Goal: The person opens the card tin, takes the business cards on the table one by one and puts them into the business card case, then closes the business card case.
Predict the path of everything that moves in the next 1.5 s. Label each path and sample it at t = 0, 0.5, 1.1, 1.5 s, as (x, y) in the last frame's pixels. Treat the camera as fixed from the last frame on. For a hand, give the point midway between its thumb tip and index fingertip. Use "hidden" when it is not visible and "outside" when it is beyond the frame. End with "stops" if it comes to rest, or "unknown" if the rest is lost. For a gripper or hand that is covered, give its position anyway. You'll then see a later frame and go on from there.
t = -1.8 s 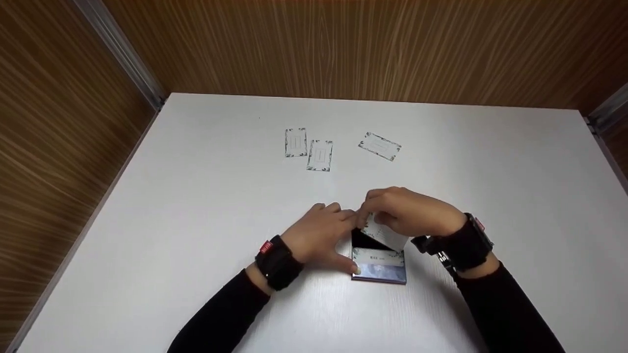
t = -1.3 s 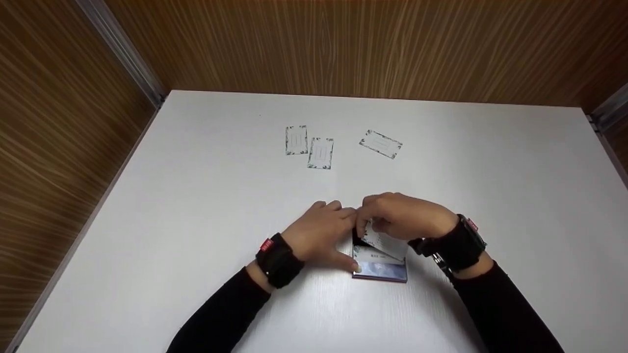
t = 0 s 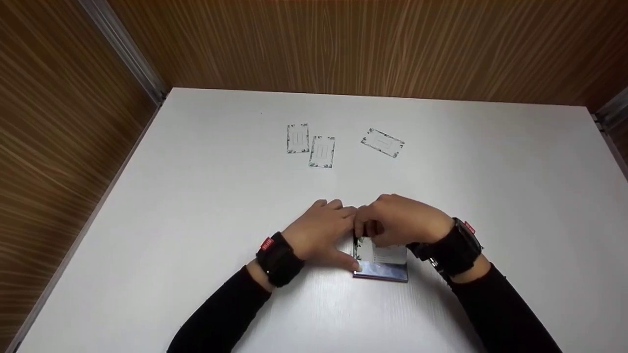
right hand: (374, 234) (378, 242) (379, 247) (371, 247)

